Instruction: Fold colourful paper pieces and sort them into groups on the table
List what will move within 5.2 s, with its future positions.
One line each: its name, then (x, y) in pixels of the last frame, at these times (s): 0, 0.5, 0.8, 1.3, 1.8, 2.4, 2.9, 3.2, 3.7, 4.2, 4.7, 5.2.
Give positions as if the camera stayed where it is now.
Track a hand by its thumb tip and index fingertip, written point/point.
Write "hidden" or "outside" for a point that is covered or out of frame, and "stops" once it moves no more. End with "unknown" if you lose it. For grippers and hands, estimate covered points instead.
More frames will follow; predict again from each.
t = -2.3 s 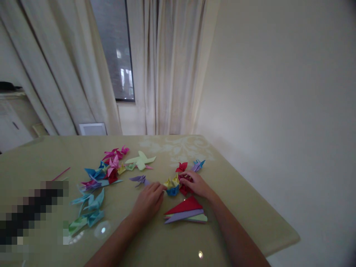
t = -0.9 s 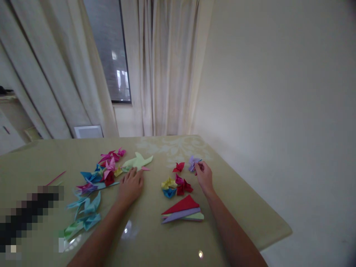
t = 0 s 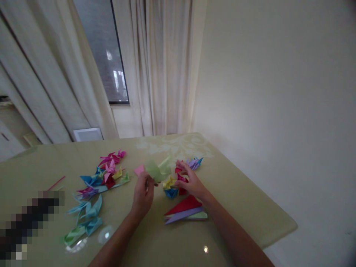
large pale green origami: (157, 171) (175, 145) (179, 154) stops
pink folded paper triangle: (140, 171) (139, 170) (146, 170) (179, 179) (189, 201) (186, 202) (186, 202) (186, 202) (186, 202) (190, 200) (191, 206) (185, 209)
stack of red, purple and green paper triangles: (187, 211) (187, 211) (187, 211) (187, 211) (187, 211) (187, 211) (187, 211) (187, 211) (187, 211) (194, 210) (193, 218) (188, 220)
small light green origami: (126, 179) (126, 179) (126, 179) (126, 179) (126, 179) (136, 176) (173, 183) (187, 168) (192, 174) (190, 179) hidden hidden
left hand: (151, 177)/(153, 178) (146, 180)/(144, 173) (138, 183)/(143, 180) (166, 184)/(169, 178) (184, 214)/(184, 208) (134, 181)/(137, 177) (168, 195)/(174, 190) (172, 196)/(170, 178) (180, 193)/(175, 171) (184, 211)/(188, 203) (184, 222)/(188, 209) (116, 186)/(121, 187)
right hand: (174, 181)/(177, 163) (177, 149)/(179, 151) (186, 153)/(187, 149) (192, 160)/(189, 162) (187, 167)/(186, 172) (183, 170)/(183, 175) (173, 188)/(172, 178) (188, 169)/(190, 171) (182, 175)/(183, 174) (184, 171)/(184, 174) (181, 177)/(179, 176) (180, 177)/(180, 179)

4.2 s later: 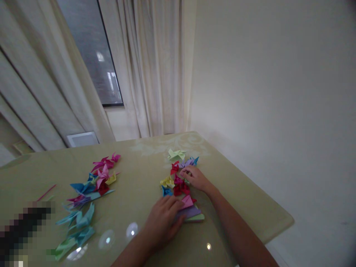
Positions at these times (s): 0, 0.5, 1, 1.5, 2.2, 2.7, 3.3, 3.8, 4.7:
pink folded paper triangle: (186, 202) (187, 208) (181, 211) stops
stack of red, purple and green paper triangles: (190, 212) (189, 220) (185, 222) stops
red origami: (103, 188) (103, 188) (110, 185) (163, 194) (191, 175) stops
yellow origami: (111, 179) (111, 179) (111, 179) (111, 179) (120, 168) (138, 171) (171, 178) (190, 163) (191, 167)
light pink origami: (102, 175) (102, 175) (102, 175) (102, 175) (102, 175) (102, 175) (102, 175) (123, 168) (143, 182)
left hand: (181, 213)/(184, 205) (180, 225)/(184, 211) (111, 192)/(116, 192) (156, 204)/(160, 207) (128, 170)/(124, 166) (135, 176)/(137, 174) (152, 186)/(158, 182) (125, 169)/(122, 166) (148, 182)/(148, 179)
right hand: (180, 172)/(180, 175) (176, 179)/(175, 177) (176, 178)/(176, 181) (161, 197)/(159, 191) (195, 175)/(195, 176) (188, 172)/(190, 174) (172, 182)/(171, 180) (192, 162)/(190, 162) (194, 166)/(192, 164)

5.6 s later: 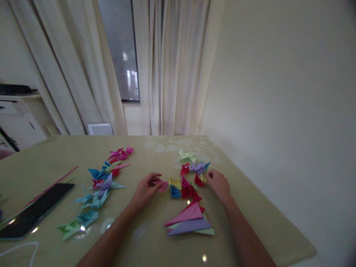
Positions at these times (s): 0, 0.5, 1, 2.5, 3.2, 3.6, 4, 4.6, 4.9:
light pink origami: (162, 186) (175, 189) (216, 167) stops
magenta origami: (130, 151) (130, 151) (130, 151) (130, 151) (133, 153) (149, 172) (152, 175) (157, 189) (149, 175)
magenta origami: (118, 155) (118, 155) (118, 155) (118, 155) (126, 165) (131, 171) (133, 176) stops
left hand: (164, 183)/(162, 176) (173, 188)/(171, 178) (123, 175)/(122, 170) (139, 174)/(136, 163) (133, 154)/(131, 153) (148, 174)/(147, 169) (151, 180)/(153, 175) (167, 194)/(168, 180) (155, 179)/(148, 165)
right hand: (207, 174)/(208, 178) (176, 188)/(177, 186) (215, 163)/(218, 169) (189, 176)/(189, 178) (199, 167)/(198, 171) (198, 169)/(197, 172) (197, 172)/(198, 175) (168, 186)/(163, 182) (160, 172)/(156, 173)

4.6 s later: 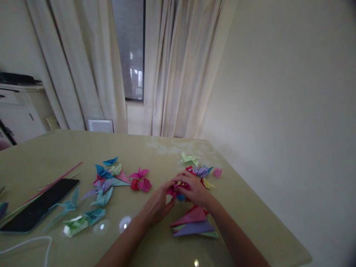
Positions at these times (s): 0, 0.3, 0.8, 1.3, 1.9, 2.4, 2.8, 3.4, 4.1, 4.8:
red origami: (135, 185) (135, 185) (135, 185) (135, 185) (135, 185) (135, 185) (135, 185) (147, 181) (161, 176) (182, 189)
magenta origami: (172, 191) (165, 177) (177, 167) (182, 171) (184, 167) stops
magenta origami: hidden (158, 175) (163, 176) (168, 178) (171, 170) (176, 175) stops
magenta origami: (141, 179) (141, 179) (141, 179) (141, 179) (146, 176) (148, 174) (163, 179) (163, 173) stops
light blue folded paper triangle: (119, 182) (119, 182) (119, 182) (119, 182) (119, 182) (119, 182) (119, 182) (119, 182) (119, 182) (127, 184)
left hand: (173, 196)/(175, 183) (162, 181)/(156, 166) (155, 184)/(157, 178) (166, 187)/(170, 186) (152, 178)/(153, 170) (144, 178)/(147, 175) (157, 183)/(164, 178) (145, 181)/(148, 174) (161, 179)/(158, 172) (130, 180)/(128, 177)
right hand: (176, 188)/(171, 184) (167, 174)/(163, 175) (180, 165)/(179, 167) (178, 164)/(177, 164) (175, 165)/(173, 167) (180, 162)/(177, 158) (160, 174)/(159, 175) (169, 170)/(167, 170) (159, 181)/(159, 180) (186, 187)/(185, 187)

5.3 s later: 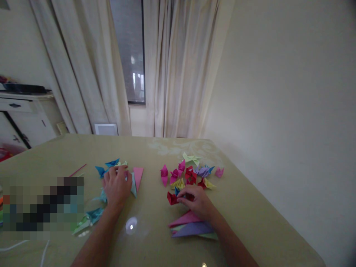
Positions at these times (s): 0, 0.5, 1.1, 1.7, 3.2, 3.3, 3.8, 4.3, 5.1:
deep pink paper crane: (116, 178) (128, 175) (177, 184) (186, 185) hidden (209, 194) stops
lavender paper crane: (105, 181) (105, 181) (105, 181) (105, 181) (191, 185) (203, 173) (232, 174) (229, 179) (216, 177)
light blue folded paper triangle: (133, 185) (132, 182) (132, 182) (132, 182) (132, 182) (132, 182) (138, 183) (135, 177) (137, 168)
left hand: (127, 172)/(125, 168) (126, 176)/(126, 176) (169, 191)/(177, 189) (170, 190)/(175, 185) (172, 188)/(171, 179) (162, 180)/(160, 172) (138, 181)/(133, 177) (133, 179)/(132, 170) (142, 173)/(134, 173)
right hand: (176, 199)/(177, 199) (176, 201)/(177, 201) (180, 191)/(178, 184) (186, 185)/(182, 182) (193, 182)/(194, 185) (205, 173)/(206, 177) (233, 173)/(233, 173) (229, 175)/(227, 177) (216, 170)/(215, 169)

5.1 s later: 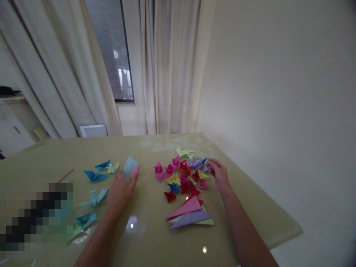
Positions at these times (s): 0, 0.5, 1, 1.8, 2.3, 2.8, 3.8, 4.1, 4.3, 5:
light blue folded paper triangle: (130, 167) (140, 174) (141, 177) (128, 165) (124, 171) (124, 173) (138, 165) hidden hidden hidden
pink folded paper triangle: (135, 171) (148, 169) (150, 173) (140, 158) (135, 159) (131, 161) (140, 166) (163, 180) (182, 193) (199, 214)
left hand: (135, 172)/(127, 173) (135, 179)/(131, 183) (136, 182)/(132, 186) (136, 169)/(138, 175) (135, 168)/(136, 172) (137, 169)/(136, 173) (144, 172)/(145, 170) unknown
right hand: (208, 161)/(208, 160) (203, 162)/(203, 163) (199, 164)/(199, 166) (200, 163)/(200, 165) (198, 164)/(198, 165) (198, 164)/(198, 166) (198, 164)/(198, 166) (189, 178)/(186, 165) (183, 183)/(181, 180) (210, 201)/(211, 204)

